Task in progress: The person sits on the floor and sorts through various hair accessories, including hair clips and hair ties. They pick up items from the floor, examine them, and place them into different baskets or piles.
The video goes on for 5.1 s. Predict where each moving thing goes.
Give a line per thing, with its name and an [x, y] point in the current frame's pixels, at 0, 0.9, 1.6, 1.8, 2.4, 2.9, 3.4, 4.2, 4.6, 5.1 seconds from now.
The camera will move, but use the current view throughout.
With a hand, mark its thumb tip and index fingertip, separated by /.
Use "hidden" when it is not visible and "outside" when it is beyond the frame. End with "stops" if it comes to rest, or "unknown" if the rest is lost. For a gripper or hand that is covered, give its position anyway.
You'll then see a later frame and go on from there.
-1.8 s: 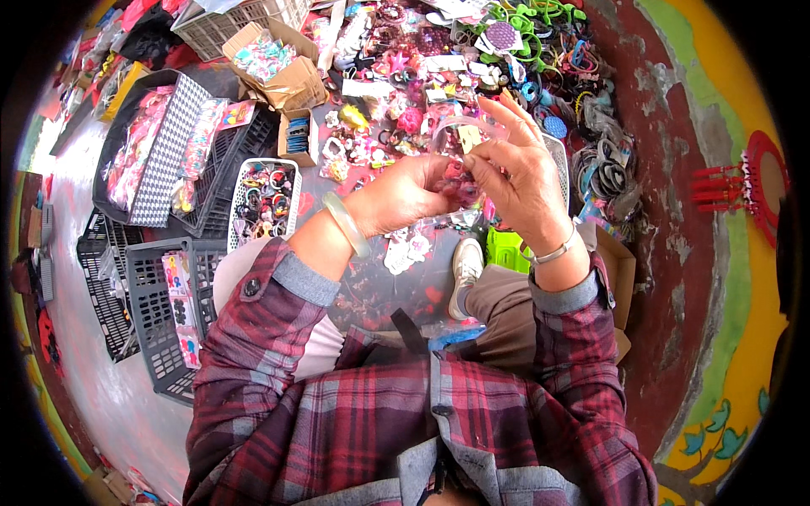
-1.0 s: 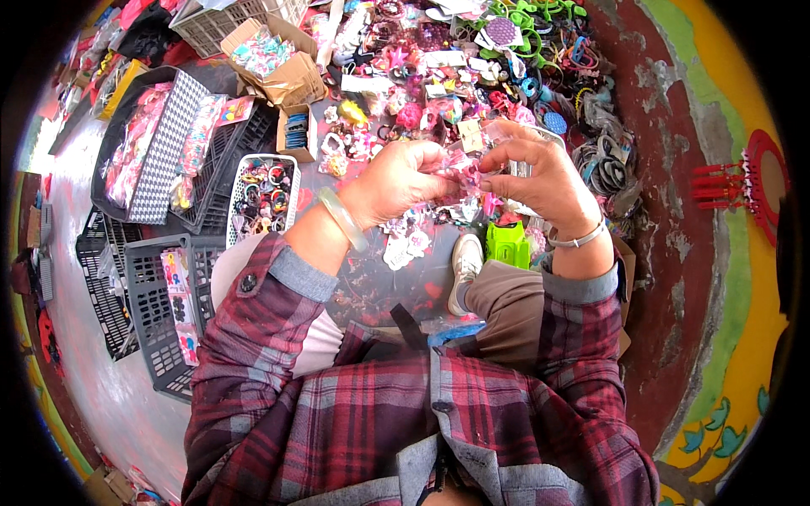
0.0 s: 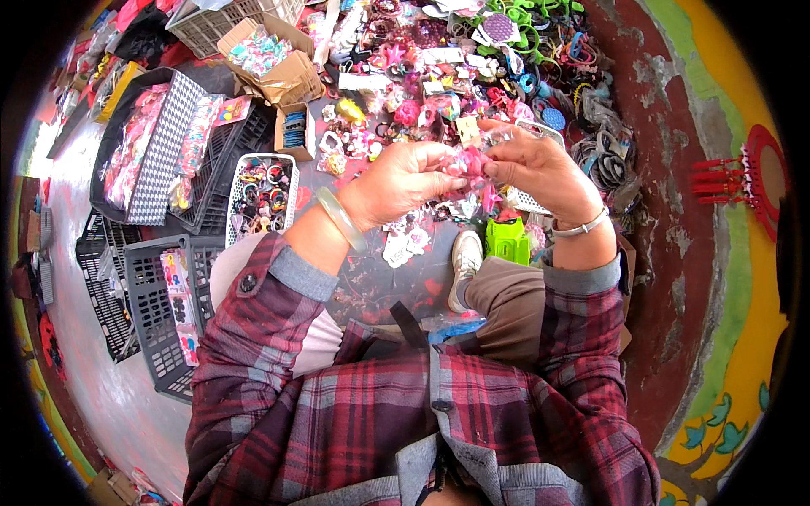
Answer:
clear plastic bag of pink hair ties: [467, 166] [455, 167] [441, 149] [443, 147] [449, 148] [451, 149] [465, 135] [465, 135] [481, 131] [469, 143]
left hand: [459, 181]/[475, 165] [460, 187]/[471, 177] [449, 168]/[453, 158] [452, 158]/[457, 149] [462, 168]/[461, 158] [457, 168]/[453, 165] [456, 174]/[461, 153] [445, 161]/[451, 137] [450, 158]/[459, 140] [446, 161]/[451, 142]
right hand: [489, 168]/[481, 166] [478, 184]/[478, 174] [446, 192]/[457, 168] [451, 188]/[446, 164] [458, 185]/[464, 173] [446, 182]/[460, 174] [472, 155]/[481, 156] [459, 150]/[464, 137] [476, 149]/[477, 130] [490, 142]/[481, 140]

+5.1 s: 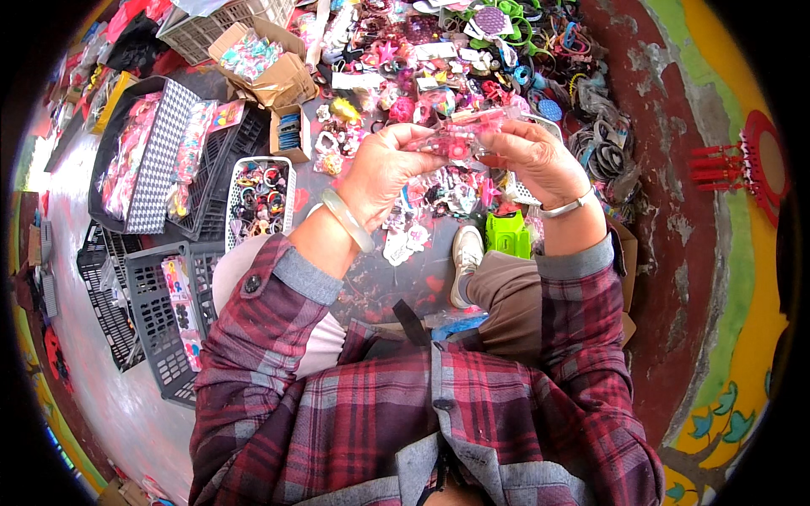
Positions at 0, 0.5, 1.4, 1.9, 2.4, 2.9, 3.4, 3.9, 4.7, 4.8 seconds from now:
clear plastic bag of pink hair ties: [463, 138] [475, 132] [469, 129] [459, 131] [462, 137] [474, 127] [469, 135] [465, 147] [457, 183] [456, 182]
left hand: [441, 157]/[445, 138] [444, 164]/[452, 146] [428, 146]/[431, 127] [434, 133]/[437, 129] [431, 136]/[437, 123] [457, 161]/[461, 145] [452, 154]/[461, 145] [454, 149]/[463, 135] [455, 161]/[467, 155] [452, 158]/[466, 156]
right hand: [484, 136]/[476, 134] [481, 145]/[470, 123] [455, 149]/[449, 127] [476, 140]/[473, 139] [495, 127]/[483, 130] [488, 147]/[480, 138] [489, 123]/[488, 93] [497, 128]/[494, 110] [484, 167]/[481, 162] [483, 166]/[479, 164]

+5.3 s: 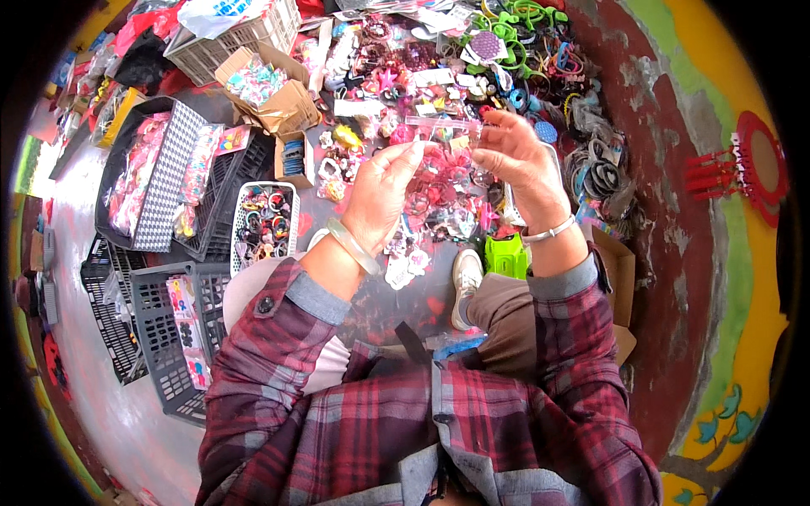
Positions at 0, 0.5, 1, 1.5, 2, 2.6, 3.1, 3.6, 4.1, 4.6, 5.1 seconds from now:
clear plastic bag of pink hair ties: [443, 167] [435, 161] [429, 167] [432, 159] [431, 156] [443, 154] [429, 172] [430, 185] [434, 156] [396, 146] [432, 149]
left hand: [419, 149]/[437, 151] [409, 136]/[425, 133] [429, 157]/[431, 143] [406, 131]/[420, 125] [393, 127]/[410, 126] [401, 125]/[424, 129] [423, 153]/[437, 141] [426, 165]/[438, 154] [393, 134]/[413, 134] [343, 115]/[366, 115] [381, 130]/[405, 133]
right hand: [474, 151]/[475, 121] [460, 139]/[452, 132] [452, 132]/[448, 129] [455, 130]/[449, 123] [449, 127]/[448, 119] [485, 119]/[477, 120] [443, 150]/[437, 135] [443, 157]/[447, 158] [533, 112]/[534, 107] [507, 176]/[499, 171] [477, 163]/[474, 122]

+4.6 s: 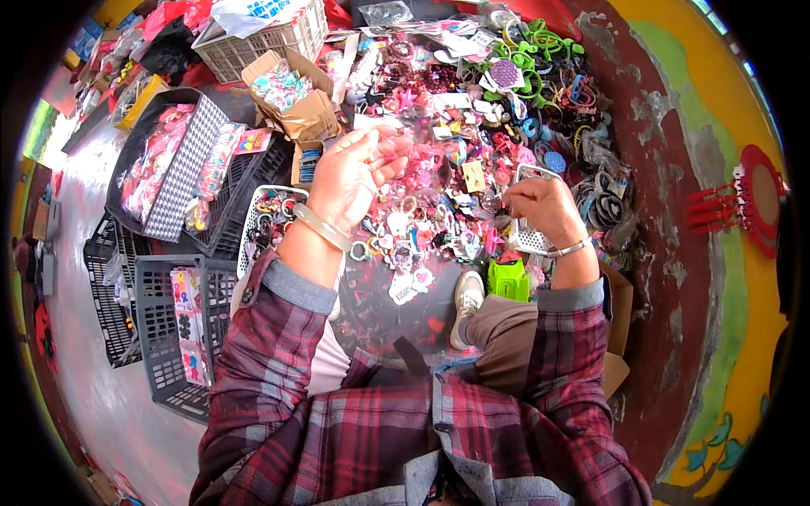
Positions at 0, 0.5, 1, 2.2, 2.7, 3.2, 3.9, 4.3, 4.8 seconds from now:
clear plastic bag of pink hair ties: [420, 164] [454, 171] [458, 193] [451, 189] [454, 206] [455, 199] [457, 181] [444, 165] [427, 183]
left hand: [373, 130]/[394, 132] [409, 148]/[430, 153] [435, 167]/[449, 162] [439, 173]/[447, 167] [450, 186]/[455, 187] [431, 155]/[442, 166] [445, 187]/[451, 175] [433, 173]/[439, 167] [431, 164]/[435, 156]
right hand: [519, 203]/[511, 197] [493, 187]/[493, 149] [486, 179]/[481, 168] [493, 174]/[490, 161] [464, 196]/[471, 190] [493, 182]/[492, 183] [495, 162]/[487, 169] [474, 178]/[467, 180] [452, 195]/[449, 190]

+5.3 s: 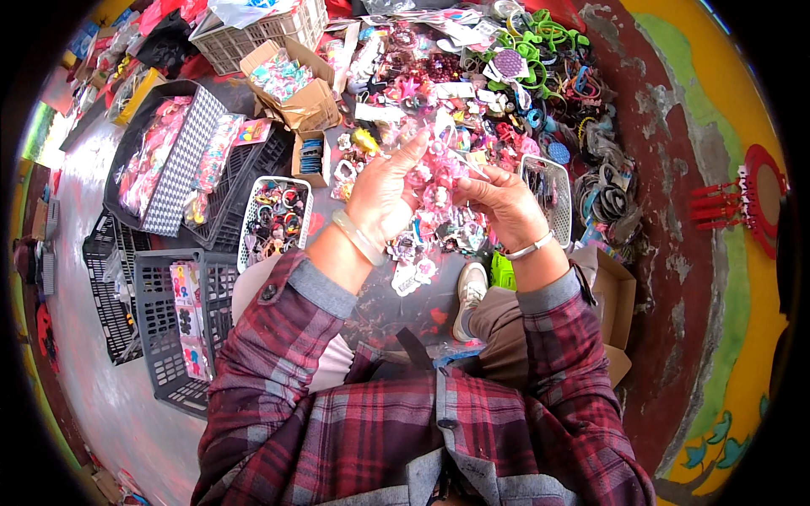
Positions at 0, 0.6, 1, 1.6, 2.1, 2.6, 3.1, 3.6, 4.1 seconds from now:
clear plastic bag of pink hair ties: [437, 167] [436, 153] [453, 158] [459, 188] [452, 170] [185, 160] [132, 187] stops
left hand: [426, 142]/[435, 135] [450, 176]/[451, 161] [438, 156]/[446, 143] [417, 159]/[431, 163] [402, 142]/[423, 148] [173, 171]/[185, 164] [125, 193]/[127, 186] [124, 206]/[135, 195] [314, 224]/[328, 212]
right hand: [466, 183]/[460, 176] [475, 168]/[470, 172] [486, 170]/[480, 165] [499, 160]/[485, 167] [502, 130]/[494, 155] [456, 160]/[453, 172] [441, 189]/[441, 198] [436, 212]/[440, 223] [531, 198]/[473, 161]

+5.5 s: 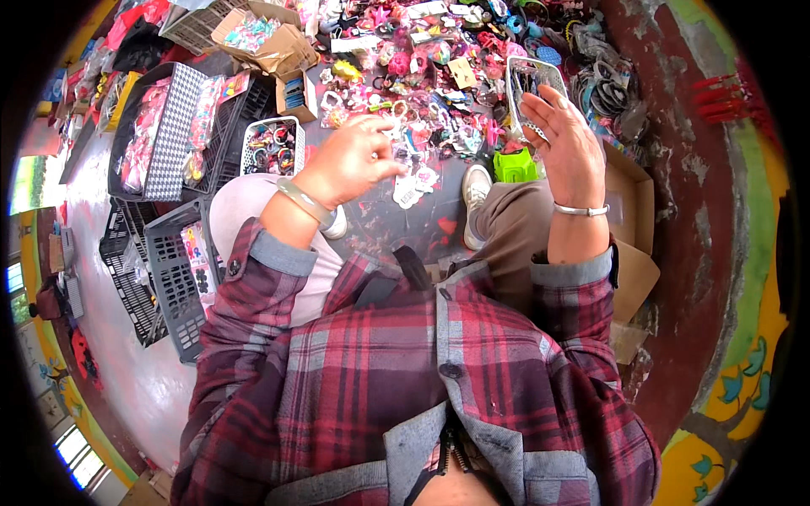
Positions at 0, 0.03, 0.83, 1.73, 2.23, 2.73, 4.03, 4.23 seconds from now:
left hand: [391, 168]/[393, 156] [391, 166]/[393, 157] [393, 157]/[410, 126] [372, 143]/[389, 139] [230, 62]/[242, 69] [210, 85]/[215, 98] [270, 69]/[281, 80] [292, 74]/[304, 86]
right hand: [566, 103]/[543, 91] [564, 104]/[543, 91] [551, 111]/[535, 100] [542, 114]/[524, 111] [432, 85]/[429, 87] [380, 138]/[378, 134] [402, 127]/[403, 123] [399, 121]/[398, 116]

